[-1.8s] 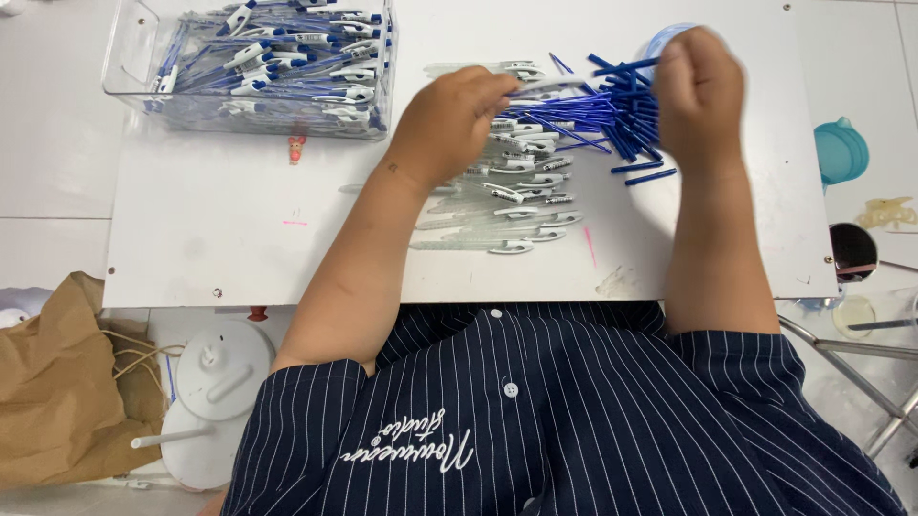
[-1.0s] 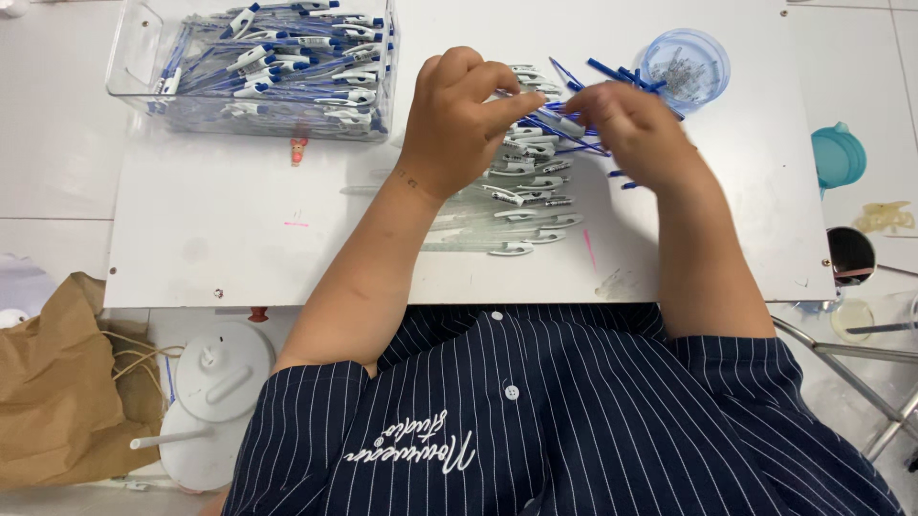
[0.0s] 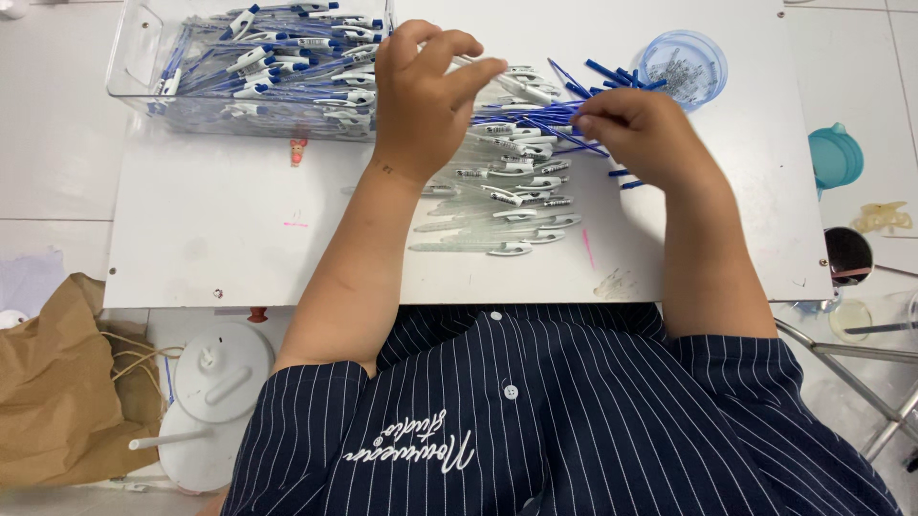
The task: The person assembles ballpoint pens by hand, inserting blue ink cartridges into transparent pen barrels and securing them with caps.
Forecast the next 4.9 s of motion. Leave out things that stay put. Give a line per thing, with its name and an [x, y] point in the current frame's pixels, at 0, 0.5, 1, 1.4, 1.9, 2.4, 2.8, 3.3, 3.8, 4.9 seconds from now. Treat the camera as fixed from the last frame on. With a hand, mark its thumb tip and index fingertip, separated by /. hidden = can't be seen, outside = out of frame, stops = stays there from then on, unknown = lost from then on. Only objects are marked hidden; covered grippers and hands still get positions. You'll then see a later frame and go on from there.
clear pen barrel with white clip: [511, 82] [497, 41] [519, 75] [545, 114] [507, 132] hidden hidden hidden hidden hidden
clear pen barrel with white clip: hidden hidden hidden hidden hidden hidden [241, 25] [531, 102] [529, 103] [542, 122]
thin blue ink cartridge: [562, 116] [557, 91] [554, 112] hidden hidden hidden hidden hidden hidden hidden
left hand: [471, 66]/[502, 65] [495, 72]/[492, 49] [504, 87]/[507, 97] [533, 125]/[528, 120] [501, 131]/[494, 127] [361, 58]/[342, 32] [348, 13]/[357, 11] [514, 120]/[523, 112] [506, 117]/[516, 106] [520, 96]/[539, 104]
right hand: [582, 123]/[576, 123] [595, 107]/[583, 95] [573, 119]/[567, 99] [582, 100]/[581, 96] [699, 69]/[691, 66] [717, 63]/[703, 65] [700, 54]/[689, 49] [594, 95]/[584, 90] [631, 69]/[624, 89] [575, 90]/[550, 127]

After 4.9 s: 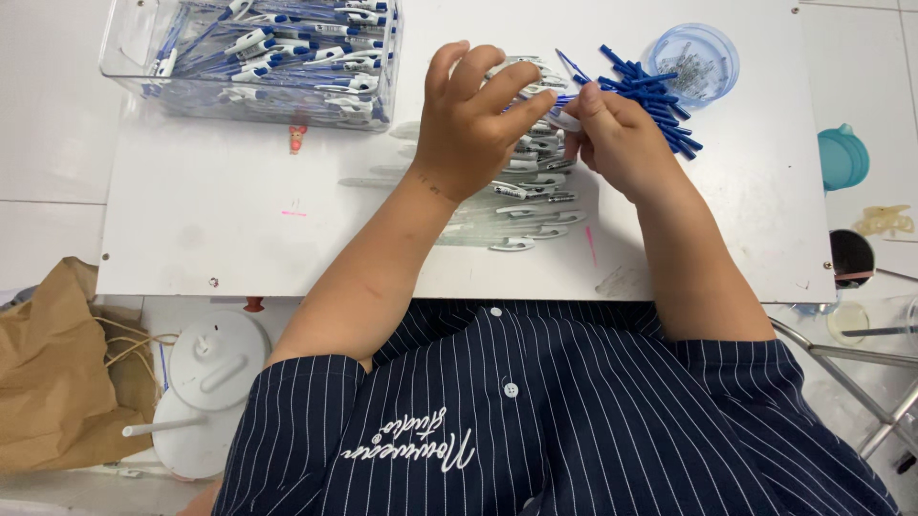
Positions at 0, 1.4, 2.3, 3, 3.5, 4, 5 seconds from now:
clear pen barrel with white clip: [551, 113] [538, 92] [527, 114] hidden hidden hidden hidden
clear pen barrel with white clip: hidden hidden hidden hidden hidden [533, 98] [508, 88]
left hand: [529, 86]/[548, 95] [513, 102]/[528, 88] [509, 123]/[526, 108] [351, 15]/[357, 2] [305, 13]/[329, 0] [533, 115]/[528, 94] [496, 100]/[496, 88]
right hand: [585, 81]/[558, 119] [596, 98]/[585, 102] [668, 59]/[664, 57] [710, 58]/[712, 57] [704, 47]/[698, 47] [580, 98]/[576, 97] [675, 89]/[669, 101]

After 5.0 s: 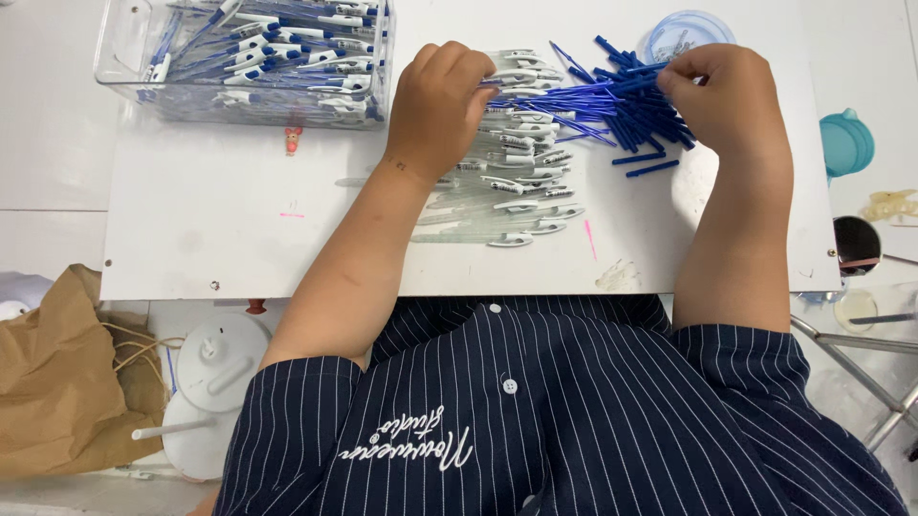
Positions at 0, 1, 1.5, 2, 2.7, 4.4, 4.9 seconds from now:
clear pen barrel with white clip: [499, 79] [528, 87] [521, 82] [482, 43] [528, 84] hidden hidden
dark blue pen plunger: [644, 70] [621, 14] [621, 14] [621, 14] [621, 14] [616, 49] hidden
left hand: [488, 92]/[486, 80] [487, 74]/[521, 79] [483, 66]/[515, 77] [457, 46]/[468, 38] [504, 82]/[513, 77] [319, 19]/[329, 13] [305, 35]/[332, 14]
right hand: [669, 75]/[664, 88] [567, 106]/[556, 111] [564, 115]/[553, 125] [607, 90]/[594, 88] [570, 90]/[565, 85] [634, 54]/[610, 42] [602, 67]/[593, 47]

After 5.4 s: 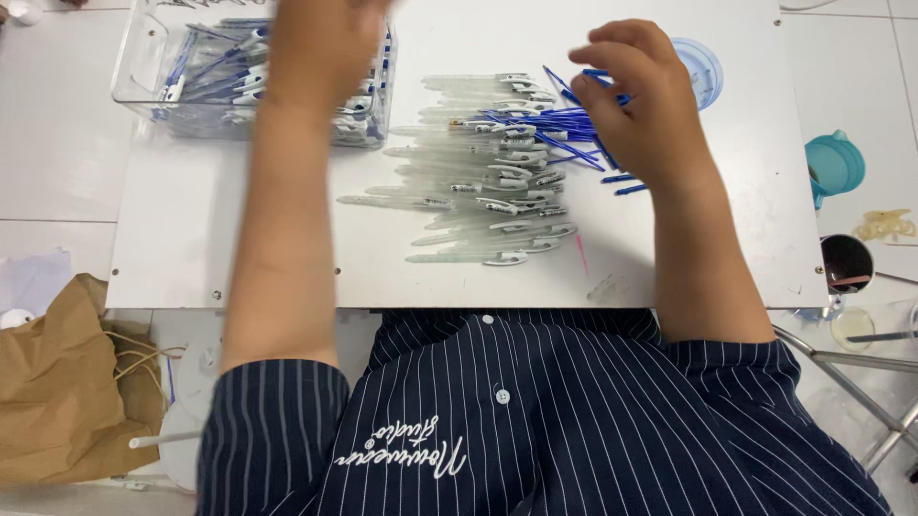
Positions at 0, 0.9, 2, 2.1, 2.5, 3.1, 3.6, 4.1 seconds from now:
clear pen barrel with white clip: hidden [524, 99] [526, 115] [520, 112] [522, 117] [494, 78] [512, 87] [516, 86]
thin blue ink cartridge: hidden hidden hidden hidden hidden [560, 103] [547, 113] [537, 113]
right hand: [583, 81]/[575, 58] [588, 65]/[588, 93] [544, 117]/[544, 149] [549, 124]/[544, 145] [544, 138]/[542, 144] [596, 119]/[588, 111] [586, 119]/[574, 111] [571, 117]/[558, 116]

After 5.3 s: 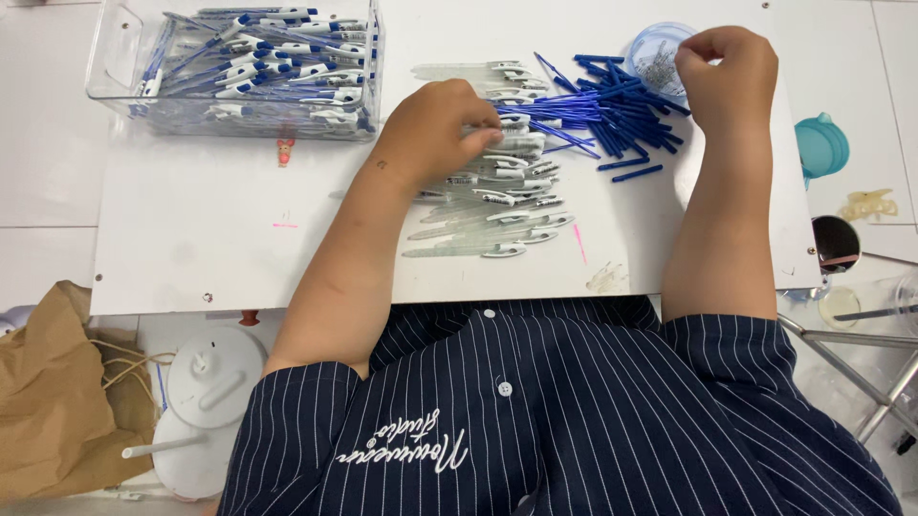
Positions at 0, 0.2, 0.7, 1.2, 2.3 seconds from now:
clear pen barrel with white clip: hidden hidden [330, 57] [461, 6] [502, 85]
left hand: [497, 135]/[497, 136] [486, 117]/[484, 117] [302, 62]/[330, 45] [437, 20]/[448, 13] [490, 95]/[494, 94]
right hand: [685, 53]/[677, 51] [682, 61]/[684, 58] [678, 56]/[678, 50] [619, 47]/[611, 35] [635, 39]/[630, 73]

